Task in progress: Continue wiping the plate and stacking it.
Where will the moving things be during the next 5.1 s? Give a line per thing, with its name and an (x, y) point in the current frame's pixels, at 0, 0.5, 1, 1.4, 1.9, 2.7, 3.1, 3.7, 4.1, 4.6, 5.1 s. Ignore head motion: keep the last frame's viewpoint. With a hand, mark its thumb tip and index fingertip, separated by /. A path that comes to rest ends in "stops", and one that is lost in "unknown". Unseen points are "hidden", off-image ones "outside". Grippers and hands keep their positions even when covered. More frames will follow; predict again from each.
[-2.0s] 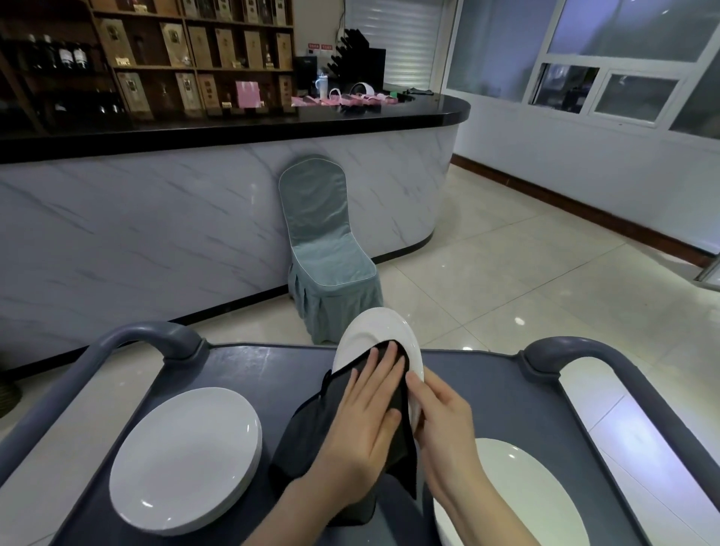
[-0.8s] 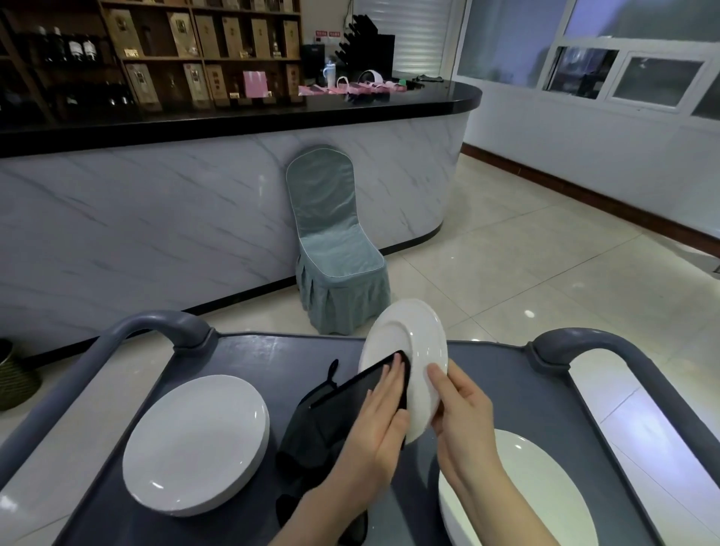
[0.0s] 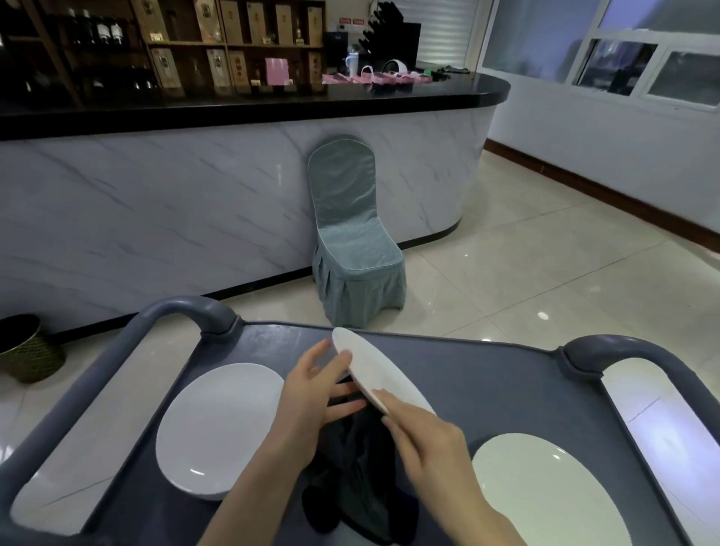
white round plate: (385, 377) (290, 383) (234, 419) (233, 424) (223, 424) stops
white round plate: (551, 505) (551, 505) (551, 505) (551, 505) (551, 505) (522, 523) (519, 521) (484, 476) (462, 458) (460, 461) (456, 455)
dark wiping cloth: (358, 473) (358, 473) (358, 473) (358, 473) (358, 473) (358, 473) (358, 473) (358, 473) (358, 473) (363, 460) (370, 440)
left hand: (345, 351)/(340, 340) (232, 401)/(232, 373) (169, 429)/(164, 414) (166, 439)/(162, 423) (201, 421)/(197, 401) (489, 499)/(467, 448) (488, 501)/(476, 463) (437, 450)/(446, 429) (360, 406)/(353, 388) (373, 412)/(378, 401) (391, 387)/(385, 387)
right hand: (386, 422)/(367, 393) (352, 382)/(360, 361) (289, 426)/(290, 396) (289, 426)/(285, 395) (324, 415)/(320, 400) (595, 539)/(602, 497) outside/(606, 503) (546, 474)/(547, 444) (525, 445)/(520, 421) (519, 442)/(519, 418) (516, 433)/(513, 410)

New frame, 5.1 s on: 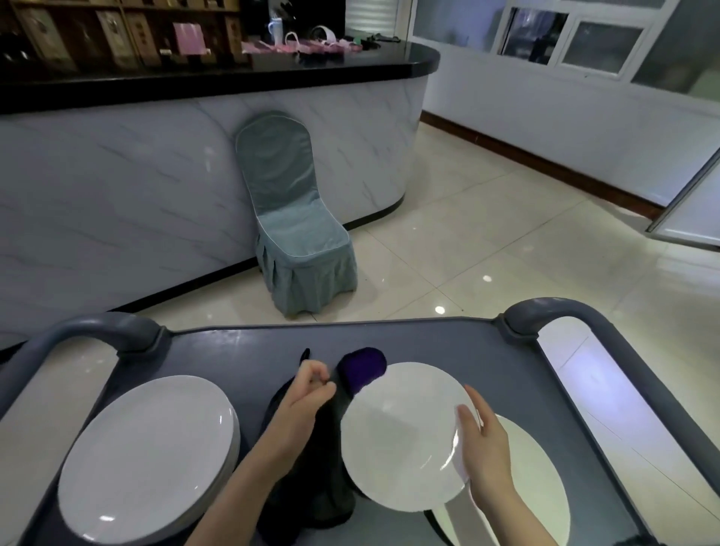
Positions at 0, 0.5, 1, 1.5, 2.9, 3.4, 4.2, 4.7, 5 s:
white round plate: (411, 436) (405, 426) (418, 420) (405, 436) (400, 461) (417, 460) (396, 405) (428, 458) (424, 450)
dark wiping cloth: (315, 448) (338, 449) (337, 461) (340, 470) (330, 464) (337, 468) (336, 478) (310, 473) (323, 474)
left hand: (334, 386)/(327, 388) (399, 489)/(428, 462) (382, 463)/(403, 416) (370, 415)/(374, 370) (366, 368)/(359, 334) (358, 368)/(357, 372) (318, 378)/(329, 389) (344, 358)/(341, 375) (339, 375)/(338, 386)
right hand: (462, 408)/(459, 386) (462, 394)/(455, 373) (483, 377)/(471, 357) (472, 382)/(459, 361) (428, 394)/(428, 363) (429, 374)/(417, 367) (444, 369)/(443, 353) (436, 355)/(421, 330) (449, 368)/(444, 341)

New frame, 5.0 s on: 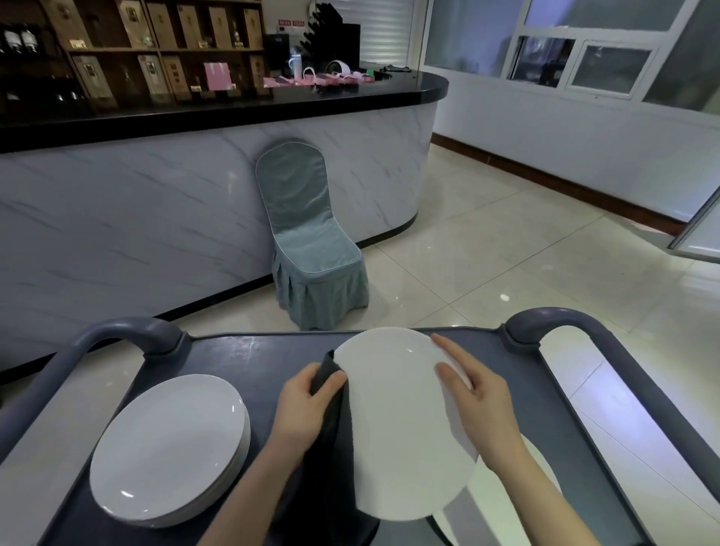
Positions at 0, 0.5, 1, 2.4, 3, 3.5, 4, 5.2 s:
white round plate: (404, 423) (397, 418) (397, 437) (384, 427) (388, 420) (387, 394) (402, 441) (377, 391)
dark wiping cloth: (323, 460) (330, 470) (306, 456) (296, 452) (307, 462) (333, 469) (310, 464) (327, 466)
left hand: (340, 372)/(339, 383) (334, 387)/(341, 394) (345, 368)/(344, 376) (333, 362)/(332, 368) (328, 369)/(329, 377) (328, 383)/(333, 392) (357, 370)/(352, 378) (315, 372)/(322, 380)
right hand: (439, 364)/(432, 338) (436, 361)/(431, 333) (407, 362)/(394, 337) (397, 358)/(387, 335) (422, 359)/(406, 340) (445, 367)/(438, 344) (404, 361)/(390, 341) (431, 357)/(433, 343)

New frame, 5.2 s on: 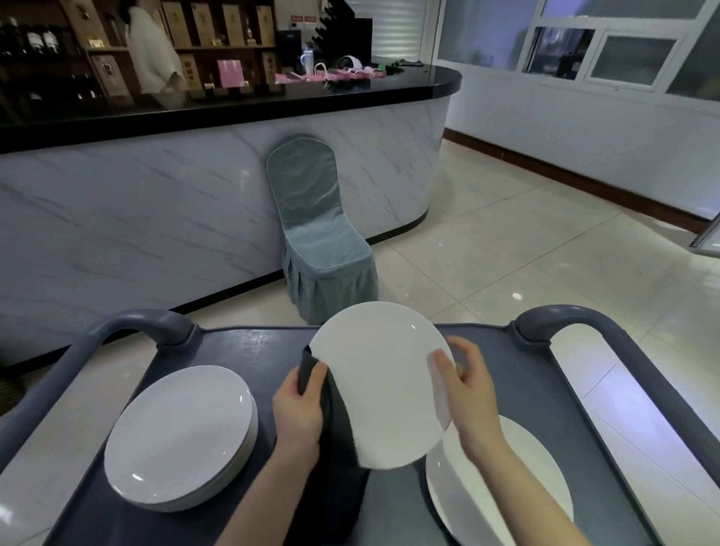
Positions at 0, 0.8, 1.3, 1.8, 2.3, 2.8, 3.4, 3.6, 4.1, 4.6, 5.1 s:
white round plate: (381, 385) (396, 396) (376, 375) (389, 439) (395, 413) (366, 391) (360, 384) (363, 385) (370, 398) (374, 400) (388, 394)
dark wiping cloth: (331, 457) (326, 450) (355, 457) (299, 455) (308, 454) (315, 457) (290, 446) (297, 441) (331, 429) (327, 432) (318, 446)
left hand: (321, 365)/(327, 372) (337, 359)/(339, 357) (320, 376)/(324, 378) (349, 364)/(352, 371) (331, 365)/(335, 372) (309, 374)/(314, 376) (292, 362)/(305, 370) (304, 344)/(316, 367) (367, 370)/(365, 329) (363, 365)/(368, 327) (341, 367)/(337, 332)
right hand: (436, 351)/(438, 337) (442, 345)/(428, 333) (441, 360)/(433, 343) (395, 350)/(393, 367) (411, 339)/(405, 328) (421, 356)/(406, 356) (388, 445)/(345, 412) (399, 430)/(334, 395) (385, 385)/(386, 341) (391, 388)/(392, 344) (411, 383)/(412, 336)

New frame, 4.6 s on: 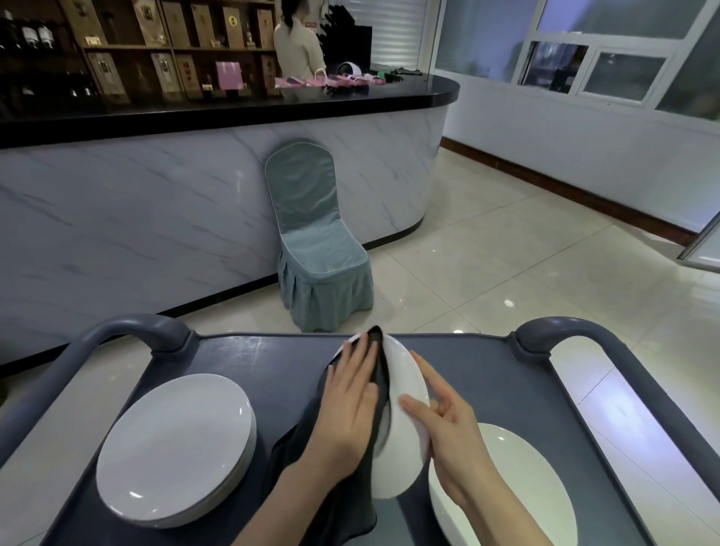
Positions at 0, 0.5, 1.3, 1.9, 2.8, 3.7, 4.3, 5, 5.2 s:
white round plate: (381, 414) (397, 409) (412, 379) (397, 387) (407, 406) (402, 402) (328, 369) (216, 421) (199, 431)
dark wiping cloth: (336, 449) (325, 462) (328, 463) (331, 455) (347, 457) (331, 449) (323, 478) stops
left hand: (370, 378)/(375, 339) (345, 378)/(341, 343) (402, 455)/(400, 402) (410, 426)/(413, 381) (376, 388)/(369, 350) (409, 413)/(407, 377) (288, 340)/(293, 329) (144, 434)/(135, 402) (114, 444)/(110, 421)
right hand: (398, 402)/(400, 357) (420, 398)/(421, 350) (441, 366)/(450, 332) (422, 381)/(413, 366) (425, 392)/(417, 374) (423, 391)/(413, 374) (332, 409)/(318, 378) (272, 417)/(272, 395) (255, 426)/(255, 396)

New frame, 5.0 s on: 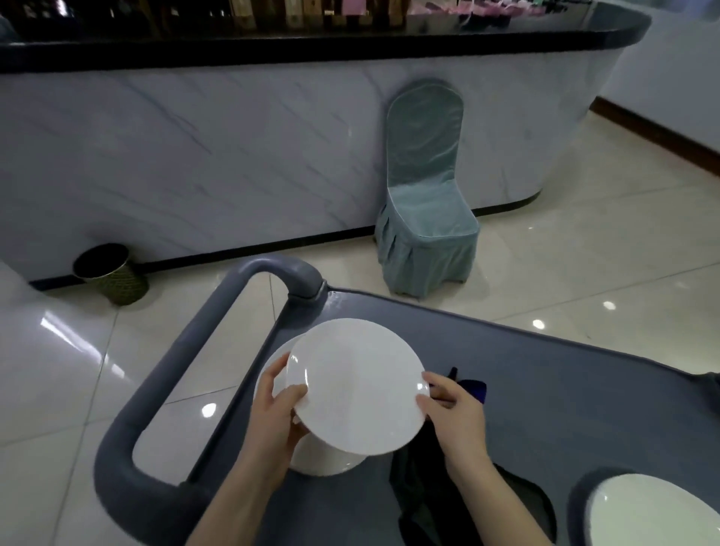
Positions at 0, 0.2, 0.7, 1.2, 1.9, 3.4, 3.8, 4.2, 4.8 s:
white round plate: (358, 386) (339, 391) (328, 399) (315, 396) stops
white round plate: (658, 526) (658, 526) (658, 526) (658, 526) outside (569, 498) (563, 486) (565, 451) (538, 449)
dark wiping cloth: (461, 484) (461, 484) (461, 484) (461, 484) (461, 484) (445, 477) (461, 472) (516, 472) (537, 473)
left hand: (306, 389)/(296, 352) (274, 387)/(272, 364) (259, 402)/(255, 378) (401, 399)/(413, 383) (609, 543)/(594, 491) (461, 410)/(438, 388) (471, 370)/(467, 379) (601, 489)/(600, 474) (598, 458)/(618, 411)
right hand: (419, 402)/(420, 378) (398, 405)/(405, 375) (388, 402)/(389, 372) (507, 429)/(507, 414) outside (662, 497)/(663, 465) (654, 482)/(661, 454) (673, 464)/(683, 434) (663, 447)/(662, 422)

